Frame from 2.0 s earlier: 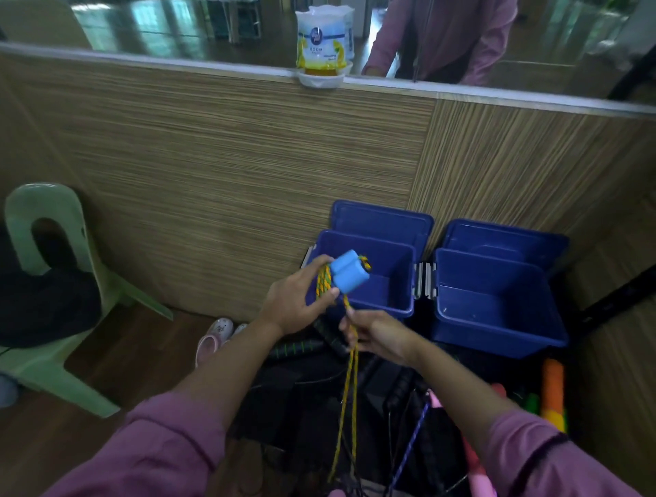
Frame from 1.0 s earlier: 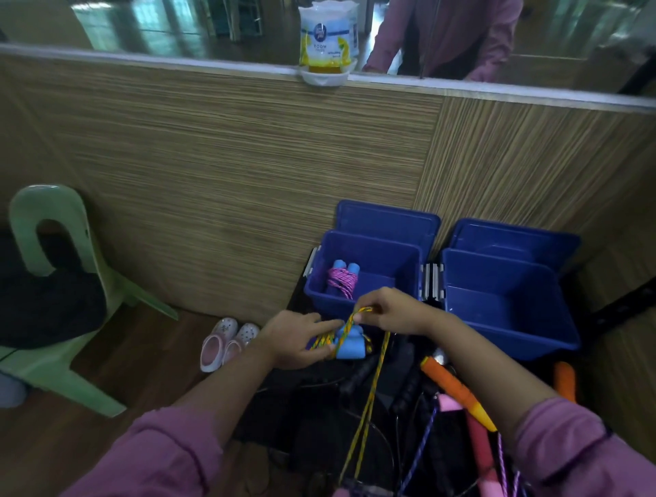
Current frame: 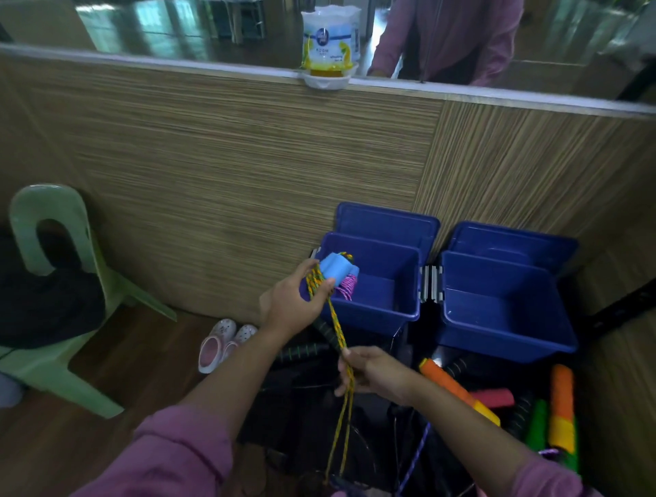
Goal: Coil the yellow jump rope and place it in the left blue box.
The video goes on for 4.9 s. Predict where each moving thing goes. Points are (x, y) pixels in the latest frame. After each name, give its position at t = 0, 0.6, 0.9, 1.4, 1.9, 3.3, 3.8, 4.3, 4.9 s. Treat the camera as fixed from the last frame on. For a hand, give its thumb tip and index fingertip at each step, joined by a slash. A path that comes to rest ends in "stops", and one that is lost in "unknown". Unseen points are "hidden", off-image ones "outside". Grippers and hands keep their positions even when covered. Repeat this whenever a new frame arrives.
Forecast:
yellow jump rope with blue handles: (326, 277) (337, 315) (343, 337) (353, 342) (356, 325) (359, 340) (346, 325) (339, 320) (319, 325)
blue-purple jump rope: (417, 451) (417, 451) (417, 451) (417, 451) (417, 451) (417, 451) (417, 451) (402, 380) (403, 332)
left hand: (331, 277)/(318, 257) (348, 320)/(344, 293) (344, 331)/(348, 308) (355, 346)/(358, 314) (355, 332)/(360, 298) (364, 349)/(362, 312) (345, 314)/(350, 301) (340, 303)/(342, 298) (321, 309)/(321, 306)
right hand: (342, 349)/(341, 370) (354, 317)/(354, 325) (351, 319)/(353, 322) (363, 324)/(359, 323) (366, 297)/(359, 307) (367, 330)/(366, 324) (372, 307)/(366, 311) (387, 352)/(391, 361) (438, 331)/(439, 343)

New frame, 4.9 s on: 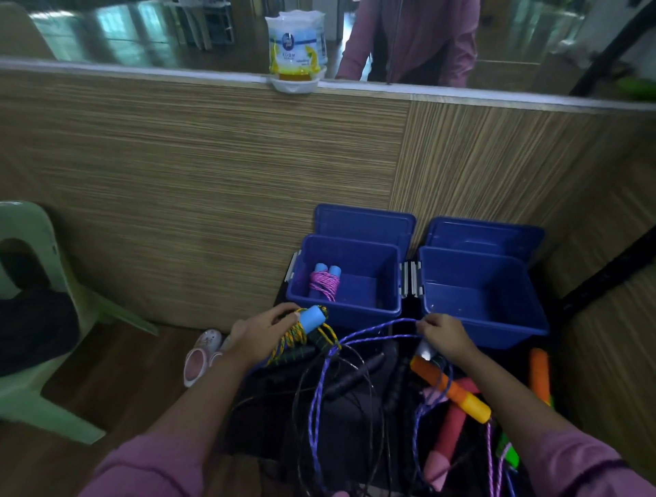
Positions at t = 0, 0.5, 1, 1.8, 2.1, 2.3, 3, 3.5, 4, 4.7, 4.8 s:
yellow jump rope with blue handles: (301, 328) (308, 326) (299, 324) (305, 322) (306, 320) (301, 318) (309, 321) (303, 321) (305, 325) (295, 313) (297, 311)
blue-purple jump rope: (384, 328) (376, 400) (355, 333) (391, 340) (402, 336) (392, 335) (405, 315) (400, 330) (398, 323) (414, 329) (414, 329)
black jump rope with thin cord: (354, 377) (354, 377) (354, 377) (354, 377) (354, 377) (354, 377) (354, 377) (354, 377) (354, 377) (337, 367) (344, 366)
left hand: (302, 311)/(303, 309) (306, 311)/(306, 301) (298, 311)/(293, 301) (306, 311)/(299, 301) (305, 311)/(300, 300) (299, 311)/(296, 300) (308, 312)/(303, 299) (301, 313)/(297, 299) (304, 316)/(298, 303) (293, 306)/(289, 292) (297, 307)/(292, 291)
right hand: (419, 324)/(420, 336) (345, 349)/(338, 303) (359, 339)/(355, 340) (439, 343)/(453, 335) (339, 352)/(326, 330) (329, 345)/(326, 339) (457, 332)/(467, 330) (335, 351)/(343, 357) (447, 350)/(452, 347) (348, 324)/(348, 331) (368, 303)/(369, 310)

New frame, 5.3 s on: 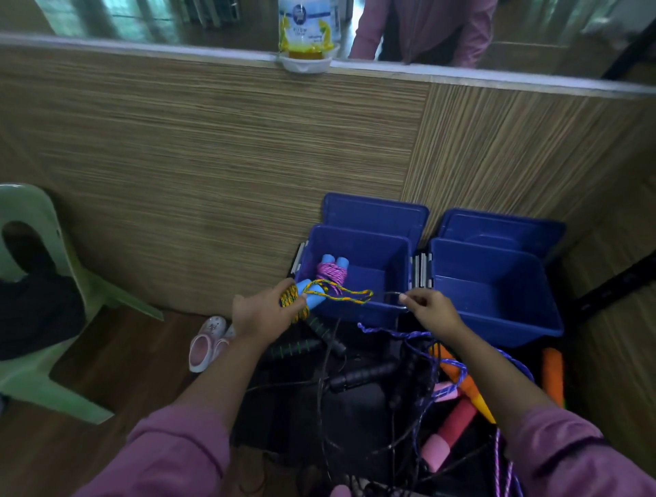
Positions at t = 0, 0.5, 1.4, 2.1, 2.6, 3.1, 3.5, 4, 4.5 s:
yellow jump rope with blue handles: (301, 297) (295, 292) (294, 289) (314, 294) (316, 295) (312, 293) (317, 294) (318, 336) (316, 354)
black jump rope with thin cord: (365, 375) (365, 373) (361, 387) (365, 375) (355, 374) (342, 362) (352, 369) (370, 379) (360, 362)
left hand: (303, 291)/(293, 278) (298, 284)/(283, 277) (297, 281)/(282, 277) (316, 285)/(300, 275) (318, 287)/(304, 278) (315, 286)/(299, 278) (322, 288)/(304, 274) (324, 342)/(308, 334) (323, 398)/(329, 351)
right hand: (400, 297)/(400, 305) (400, 301)/(406, 303) (415, 292)/(451, 285) (423, 305)/(449, 328) (375, 347)/(354, 343) (347, 345)/(343, 342) (360, 357)/(373, 346) (385, 332)/(389, 340) (373, 342)/(381, 363)

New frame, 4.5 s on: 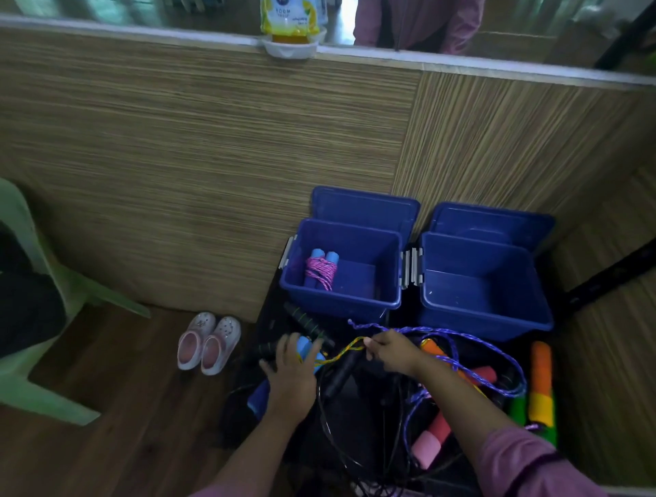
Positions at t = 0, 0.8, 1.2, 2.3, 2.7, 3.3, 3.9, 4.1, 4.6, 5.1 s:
yellow jump rope with blue handles: (305, 353) (287, 366) (327, 362) (347, 354) (315, 377) (324, 371) (332, 356) (286, 372) stops
black jump rope with thin cord: (346, 374) (357, 388) (354, 376) (357, 373) (357, 372) (366, 371) (348, 380) stops
left hand: (313, 396)/(319, 349) (337, 358)/(345, 358) (317, 361)/(333, 360) (344, 352)/(349, 338) (349, 345)/(351, 340) (330, 345)/(332, 344) (324, 380)/(327, 383) (343, 395)/(334, 381) (331, 401)/(331, 374) (337, 371)/(343, 350)
right hand: (363, 340)/(372, 361) (352, 354)/(359, 378) (373, 337)/(391, 354) (374, 335)/(376, 350) (378, 339)/(372, 340) (429, 330)/(425, 327) (404, 372)/(397, 356) (374, 379)/(369, 373) (373, 405)/(371, 383) (383, 384)/(396, 386)

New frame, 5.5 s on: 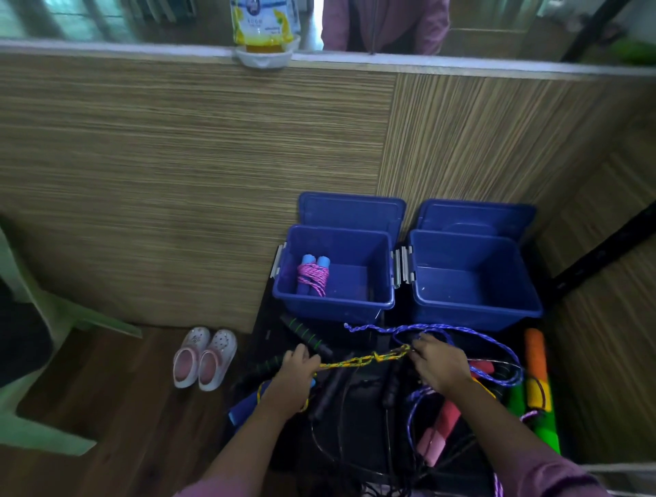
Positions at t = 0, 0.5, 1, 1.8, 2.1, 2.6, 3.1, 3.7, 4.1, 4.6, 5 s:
yellow jump rope with blue handles: (326, 366) (341, 361) (293, 374) (323, 380) (333, 387) (329, 386) (322, 385) (318, 385) (330, 390) (323, 390) (323, 389)
black jump rope with thin cord: (354, 389) (360, 391) (379, 385) (383, 389) (388, 385) stops
left hand: (306, 396)/(314, 375) (337, 377)/(332, 350) (376, 349)/(371, 344) (322, 344)/(329, 345) (372, 335)/(369, 331) (368, 328)/(371, 327) (338, 315)/(341, 320) (369, 348)/(345, 344) (376, 351)/(377, 346) (369, 337)/(370, 340) (354, 315)/(355, 321)
right hand: (408, 346)/(409, 344) (389, 363)/(391, 361) (387, 346)/(398, 352) (414, 330)/(425, 345) (402, 331)/(406, 347) (390, 329)/(380, 330) (395, 336)/(396, 346) (398, 330)/(412, 344) (402, 324)/(416, 343) (398, 340)/(381, 337) (373, 341)/(383, 350)

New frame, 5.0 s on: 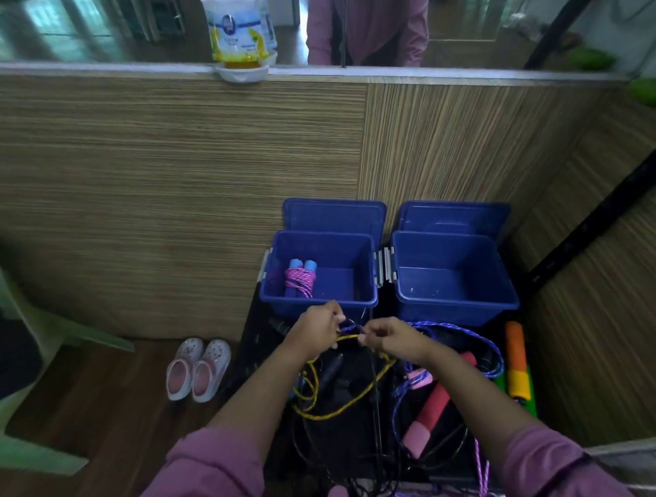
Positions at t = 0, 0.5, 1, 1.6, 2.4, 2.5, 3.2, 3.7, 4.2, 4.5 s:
yellow jump rope with blue handles: (310, 387) (298, 382) (297, 380) (305, 383) (302, 379) stops
black jump rope with thin cord: (374, 381) (368, 382) (363, 384) (367, 359) (354, 368) (363, 368) (361, 342) (354, 334) (375, 342) (384, 362)
left hand: (338, 314)/(339, 320) (312, 309)/(312, 314) (314, 301)/(312, 307) (353, 324)/(349, 322) (339, 294)/(337, 305) (323, 278)/(335, 304) (341, 317)/(340, 321) (327, 289)/(334, 293) (299, 308)/(304, 303) (315, 314)/(317, 304)
right hand: (356, 338)/(365, 346) (381, 329)/(385, 342) (354, 346)/(369, 316) (365, 276)/(369, 294) (350, 375)/(359, 394) (354, 349)/(361, 368) (336, 332)/(351, 332) (346, 339)/(347, 352) (401, 289)/(405, 292) (417, 331)/(420, 324)

